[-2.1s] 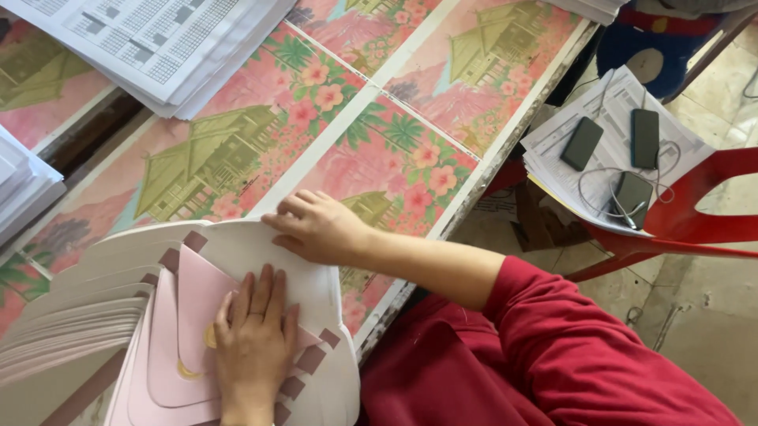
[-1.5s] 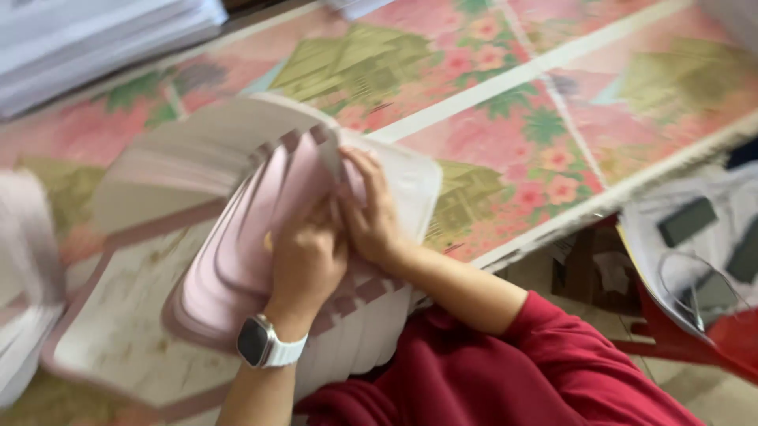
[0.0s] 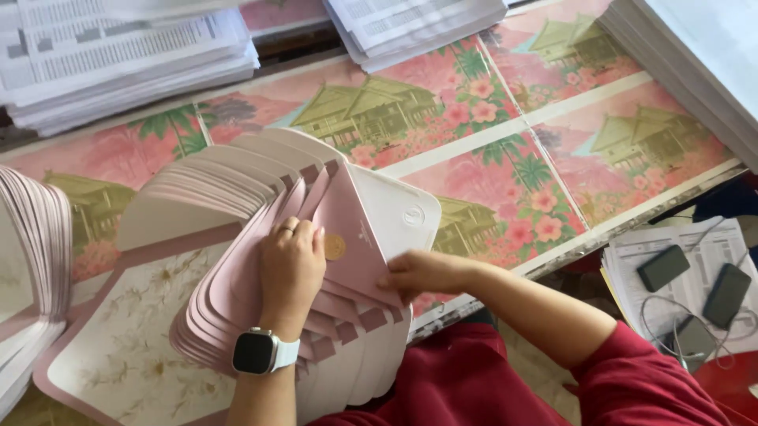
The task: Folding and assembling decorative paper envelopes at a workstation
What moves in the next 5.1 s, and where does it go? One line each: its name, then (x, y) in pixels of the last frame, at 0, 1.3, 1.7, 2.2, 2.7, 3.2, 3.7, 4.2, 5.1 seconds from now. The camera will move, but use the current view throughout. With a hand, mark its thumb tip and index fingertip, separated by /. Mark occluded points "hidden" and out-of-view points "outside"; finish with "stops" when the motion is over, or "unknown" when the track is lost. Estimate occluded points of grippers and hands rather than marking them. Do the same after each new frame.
stack of pink and white envelopes: (249, 284) (288, 252) (247, 302) (254, 303) (283, 276) (321, 255) (392, 204) (554, 146) (554, 146)
stack of pink and white envelope blanks: hidden hidden hidden hidden hidden hidden (249, 318) (335, 264) (334, 260)
left hand: (321, 232)/(310, 237) (221, 307)/(190, 291) (209, 347)/(195, 335) (193, 357)/(213, 351) (310, 294)/(291, 251) (392, 269)/(381, 227) (311, 286)/(302, 255) (236, 294)/(210, 278) (239, 294)/(214, 277)
right hand: (378, 283)/(380, 292) (543, 75)/(557, 43) (517, 104)/(503, 97) (459, 203)/(437, 178) (387, 277)/(379, 226) (390, 269)/(389, 236) (504, 203)/(501, 183) (580, 161)/(597, 141) unknown

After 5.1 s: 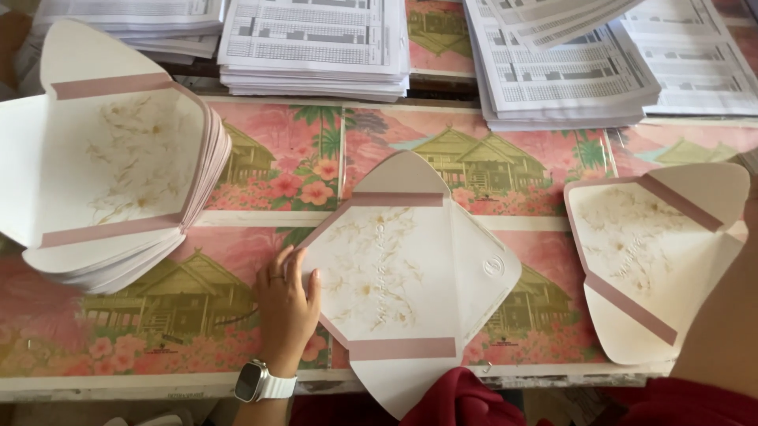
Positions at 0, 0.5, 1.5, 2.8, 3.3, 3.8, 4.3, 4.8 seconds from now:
stack of pink and white envelope blanks: (405, 278) (403, 275) (407, 280) (384, 249) (403, 289) (372, 285) (364, 273) (363, 275)
left hand: (314, 272)/(303, 250) (314, 272)/(302, 250) (314, 276)/(304, 258) (208, 294)/(185, 279) (270, 292)/(273, 269) (375, 264)/(363, 233) (423, 295)/(428, 277) (426, 296)/(434, 275)

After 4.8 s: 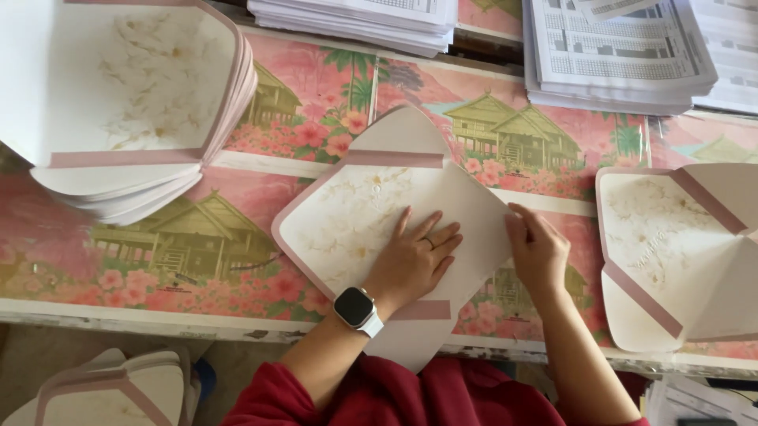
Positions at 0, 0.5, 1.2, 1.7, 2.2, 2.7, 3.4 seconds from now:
left hand: (453, 258)/(462, 239) (438, 248)/(444, 227) (406, 211)/(394, 227) (403, 210)/(392, 225) (403, 206)/(394, 225) (407, 210)/(391, 222) (447, 266)/(461, 246)
right hand: (513, 218)/(513, 204) (445, 202)/(456, 172) (451, 175)/(438, 170) (445, 207)/(433, 207) (450, 254)/(439, 263) (461, 283)/(456, 291) (502, 217)/(504, 206)

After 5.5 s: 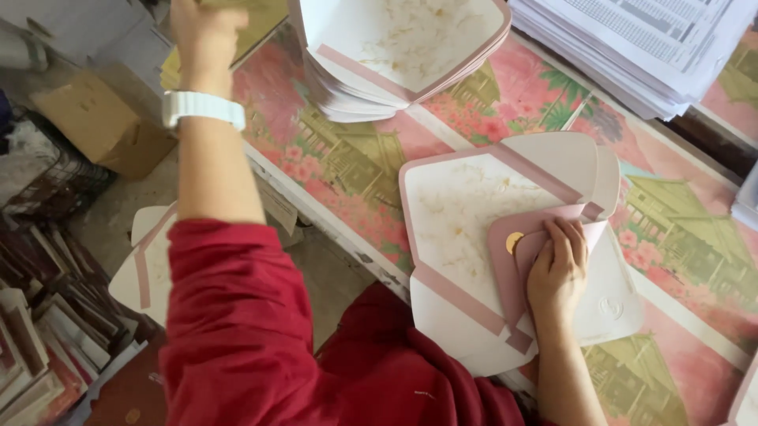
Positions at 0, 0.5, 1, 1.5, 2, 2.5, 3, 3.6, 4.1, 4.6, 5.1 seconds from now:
stack of pink and white envelope blanks: (503, 248) (505, 251) (502, 249) (501, 254) (497, 248) (498, 252) (502, 251) (485, 227) (493, 233) (495, 247) (500, 246)
left hand: (238, 33)/outside (524, 168)/(525, 160) (565, 252)/(549, 232) (548, 243)/(569, 247) (540, 241)/(557, 251) (538, 239)/(550, 251) (543, 241)/(553, 252) (553, 289)/(550, 296) (558, 296)/(583, 292) (567, 250)/(537, 241) (547, 232)/(519, 243)
right hand: (557, 243)/(552, 224) (587, 256)/(603, 233) (588, 259)/(597, 238) (634, 237)/(614, 236) (588, 258)/(579, 253) (561, 289)/(550, 290) (525, 343)/(517, 342) (623, 304)/(652, 296) (677, 295)/(673, 268) (566, 255)/(590, 228) (609, 240)/(588, 235)

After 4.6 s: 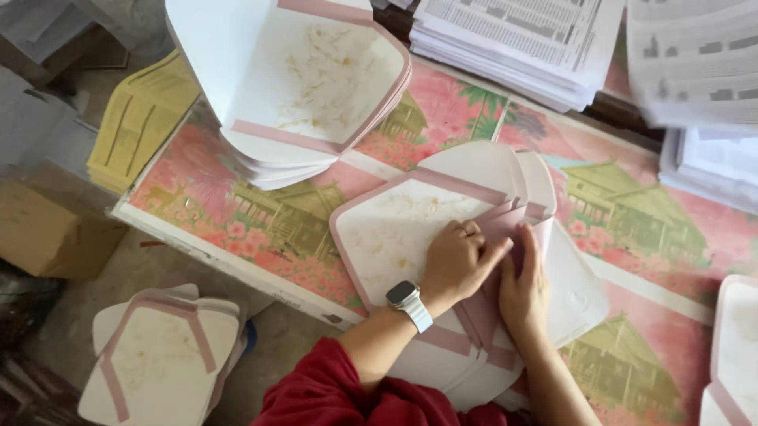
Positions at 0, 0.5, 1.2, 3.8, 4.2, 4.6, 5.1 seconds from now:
stack of pink and white envelope blanks: (456, 266) (462, 263) (457, 267) (462, 253) (462, 253) (460, 252) (476, 256)
left hand: (519, 258)/(491, 254) (496, 245)/(475, 261) (496, 249)/(489, 256) unknown
right hand: (521, 261)/(534, 231) (557, 233)/(538, 232) (536, 282)/(529, 287) outside outside (568, 279)/(594, 268) (651, 283)/(635, 261)

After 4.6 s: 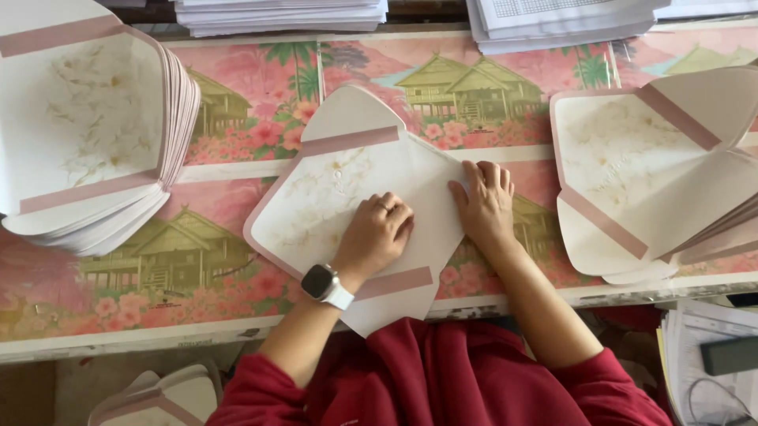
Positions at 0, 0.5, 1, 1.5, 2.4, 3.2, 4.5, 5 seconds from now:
stack of pink and white envelope blanks: (355, 211) (365, 208) (357, 207) (361, 212) (354, 209) (356, 208) (342, 215) (336, 215)
left hand: (413, 225)/(412, 217) (425, 233)/(432, 204) (400, 214)/(402, 191) (366, 183)/(346, 210) (366, 183)/(349, 209) (406, 203)/(411, 194) (379, 186)/(359, 199) (363, 177)/(347, 200)
right hand: (450, 186)/(466, 164) (502, 156)/(485, 143) (389, 175)/(399, 139) (410, 126)/(397, 136) (399, 216)/(402, 225) (457, 191)/(473, 162) (401, 168)/(393, 147) (403, 153)/(399, 159)

